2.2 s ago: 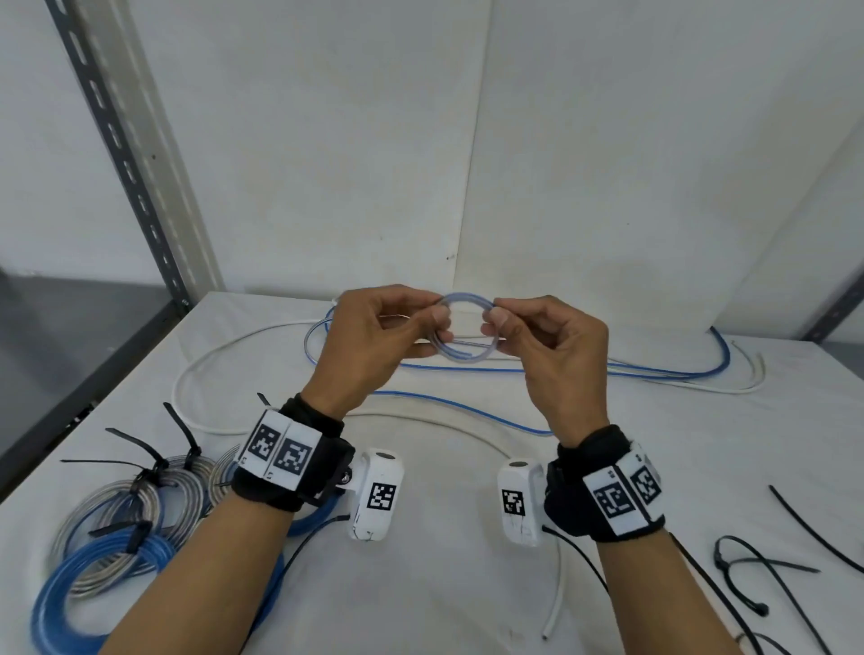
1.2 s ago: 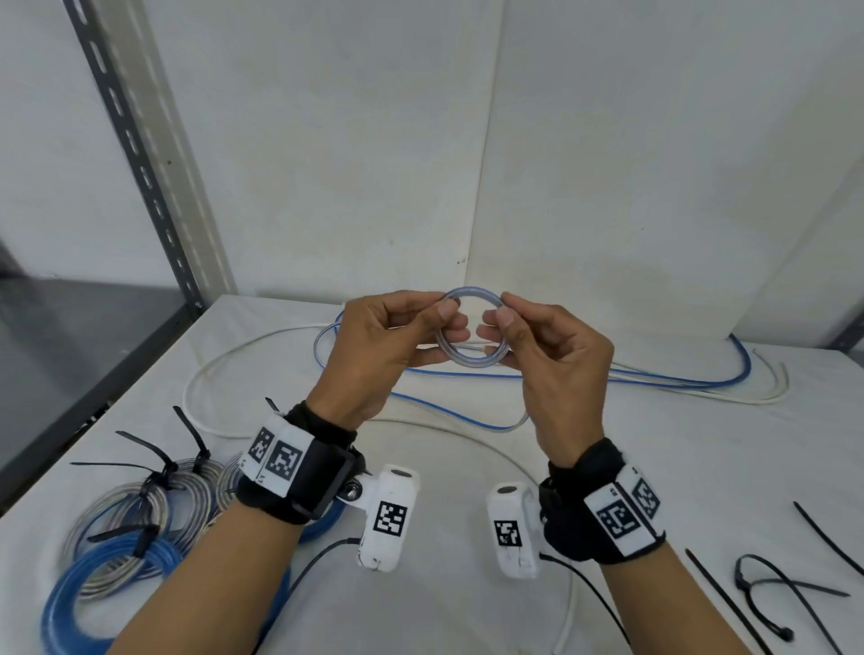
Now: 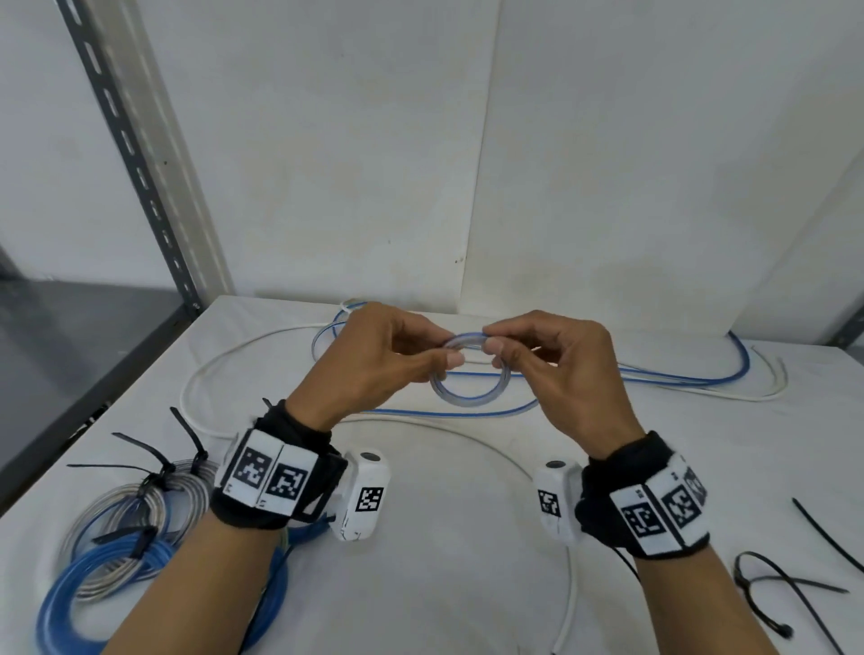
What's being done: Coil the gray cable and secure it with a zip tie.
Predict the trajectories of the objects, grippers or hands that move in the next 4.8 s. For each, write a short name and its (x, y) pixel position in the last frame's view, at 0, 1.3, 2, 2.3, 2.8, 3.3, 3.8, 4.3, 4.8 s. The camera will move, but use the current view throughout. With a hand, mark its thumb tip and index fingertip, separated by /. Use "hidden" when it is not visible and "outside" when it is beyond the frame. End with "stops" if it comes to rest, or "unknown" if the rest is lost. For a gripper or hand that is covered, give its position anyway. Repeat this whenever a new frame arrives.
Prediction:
gray-blue cable: (470, 370) (437, 320) (436, 319) (458, 361) (452, 350) (445, 325) (463, 346) (471, 373) (453, 342)
left hand: (455, 356)/(457, 343) (405, 272)/(404, 316) (397, 280)/(400, 314) (437, 286)/(438, 336) (429, 287)/(447, 341) (410, 280)/(424, 322) (440, 295)/(443, 341) (450, 309)/(452, 360) (417, 300)/(434, 335)
right hand: (492, 340)/(488, 336) (475, 331)/(471, 306) (467, 331)/(473, 299) (490, 338)/(482, 313) (490, 333)/(482, 308) (493, 326)/(489, 306) (506, 325)/(495, 306) (500, 339)/(486, 322) (496, 326)/(491, 302)

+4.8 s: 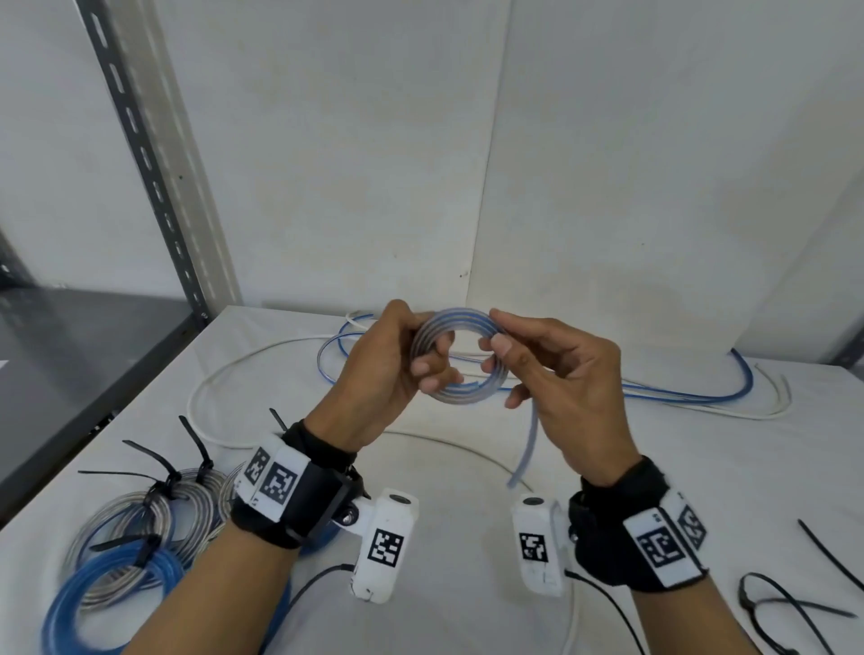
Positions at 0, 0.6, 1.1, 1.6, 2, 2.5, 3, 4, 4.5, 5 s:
gray-blue cable: (459, 357) (457, 337) (474, 351) (463, 337) (476, 384) (457, 349) (465, 368) (631, 487) (654, 561) (590, 510)
black zip tie: (728, 612) (728, 612) (728, 612) (728, 612) (728, 612) (728, 612) hidden hidden (749, 637) (728, 537)
left hand: (423, 315)/(440, 350) (418, 284)/(433, 329) (453, 311)/(455, 343) (427, 301)/(445, 327) (470, 321)/(463, 370) (437, 294)/(443, 336) (466, 330)/(469, 334) (660, 402)/(643, 471) (683, 501)/(656, 538) (599, 445)/(585, 489)
right hand: (501, 341)/(496, 318) (494, 343)/(495, 321) (515, 334)/(513, 317) (509, 337)/(516, 341) (501, 352)/(504, 351) (508, 334)/(498, 320) (503, 353)/(510, 340) (664, 458)/(663, 433) (717, 604)/(758, 613) (708, 487)/(727, 493)

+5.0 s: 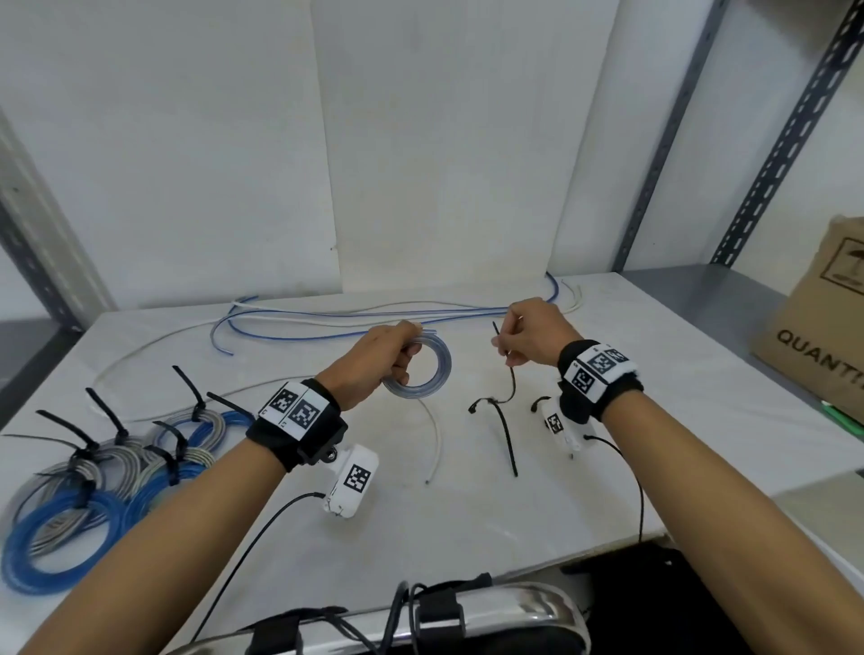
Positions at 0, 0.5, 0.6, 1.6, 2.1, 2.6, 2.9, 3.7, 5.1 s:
gray-blue cable: (419, 365) (389, 334) (382, 338) (358, 322) (358, 321) (379, 338) (385, 353) (320, 371) (173, 424)
black zip tie: (510, 367) (406, 307) (381, 295) (357, 307) (364, 308) (378, 302) (382, 295) (295, 281) (146, 376)
left hand: (418, 325)/(412, 351) (371, 296)/(370, 319) (363, 297)/(365, 319) (348, 281)/(349, 291) (354, 289)/(356, 300) (368, 306)/(367, 318) (380, 312)/(374, 329) (309, 315)/(306, 313) (131, 406)/(125, 397)
right hand: (500, 344)/(508, 343) (405, 283)/(410, 285) (387, 288)/(393, 291) (366, 299)/(361, 311) (372, 293)/(373, 295) (379, 269)/(378, 271) (383, 271)/(381, 273) (294, 235)/(297, 232) (174, 401)/(186, 391)

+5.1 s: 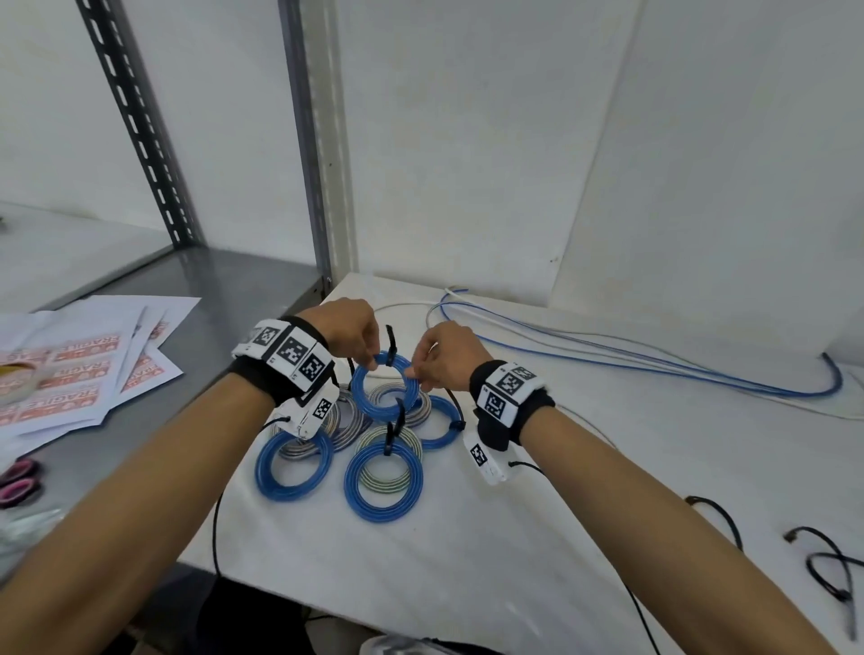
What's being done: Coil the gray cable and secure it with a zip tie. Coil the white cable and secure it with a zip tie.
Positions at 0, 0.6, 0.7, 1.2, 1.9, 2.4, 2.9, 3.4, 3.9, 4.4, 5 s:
gray-blue cable: (385, 386) (382, 404) stops
white cable: (581, 419) (581, 419) (581, 419) (581, 419) (655, 186) (686, 259) (723, 237) (713, 194) (845, 285) outside (717, 226)
left hand: (374, 366)/(372, 357) (359, 326)/(377, 329) (380, 307)/(396, 311) (501, 335)/(501, 300) (530, 188)/(528, 190) (647, 157)/(642, 175) (644, 235)/(632, 264) (592, 202)/(578, 214) (694, 270)/(680, 211) (652, 286)/(637, 288) (564, 218)/(570, 239)
right hand: (406, 374)/(417, 368) (428, 351)/(434, 357) (469, 340)/(471, 347) (551, 314)/(551, 313) (696, 305)/(697, 296) (578, 308)/(568, 324) (653, 254)/(701, 208) (704, 321)/(710, 334) (719, 252)/(689, 268) outside (689, 349)/(696, 350)

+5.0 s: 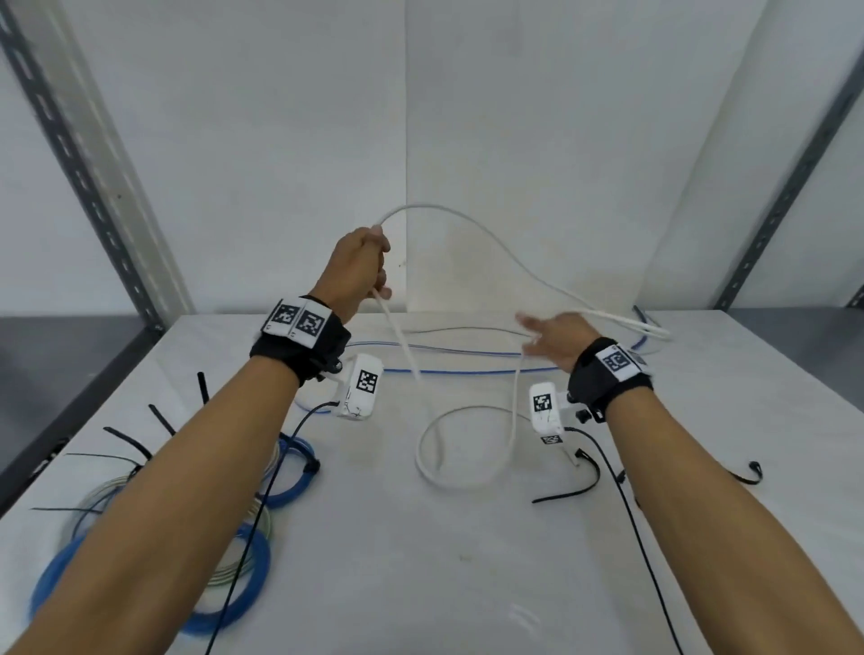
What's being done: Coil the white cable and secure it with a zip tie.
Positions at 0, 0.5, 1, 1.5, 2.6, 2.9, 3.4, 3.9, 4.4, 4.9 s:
white cable: (473, 223) (420, 283) (412, 285) (407, 304) (370, 316) (341, 320) (328, 317) (249, 245) (284, 246) (357, 277)
left hand: (371, 227)/(379, 248) (346, 237)/(352, 242) (328, 235)/(339, 242) (355, 272)/(369, 274) (334, 273)/(320, 315) (305, 288)/(315, 314) (289, 273)/(268, 311) (200, 211)/(207, 235) (241, 214)/(255, 233) (359, 286)/(356, 308)
right hand: (520, 330)/(529, 328) (434, 324)/(421, 390) (401, 359)/(393, 404) (462, 301)/(467, 277) (387, 306)/(397, 310) (399, 269)/(395, 277) (421, 248)/(414, 257) (417, 293)/(420, 301) (404, 299)/(402, 319) (374, 294)/(392, 328)

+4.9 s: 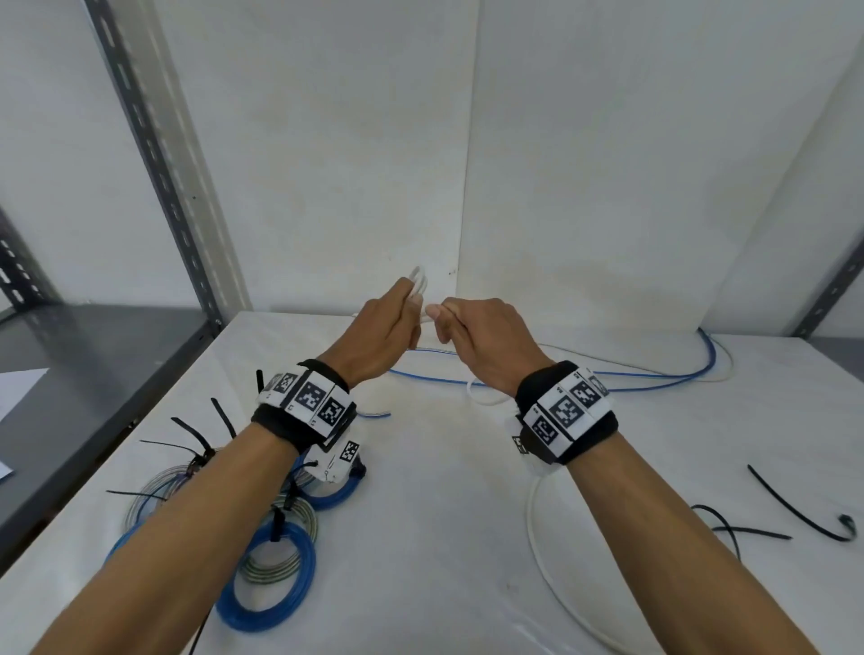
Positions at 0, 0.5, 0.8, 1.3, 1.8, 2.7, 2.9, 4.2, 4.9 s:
white cable: (417, 286) (435, 338) (443, 343) (357, 268) (399, 266) (397, 294) (347, 261) (436, 359) (431, 309)
left hand: (418, 295)/(415, 317) (424, 284)/(416, 329) (422, 288)/(408, 332) (311, 237)/(315, 252) (414, 265)/(419, 284) (362, 250)/(351, 287) (303, 227)/(303, 262) (436, 304)/(412, 338) (376, 257)/(383, 308)
right hand: (434, 304)/(449, 340) (452, 286)/(460, 325) (457, 285)/(468, 334) (445, 339)/(443, 341) (431, 323)/(434, 336) (457, 322)/(458, 339) (460, 317)/(465, 324) (433, 315)/(443, 317) (483, 298)/(468, 305)

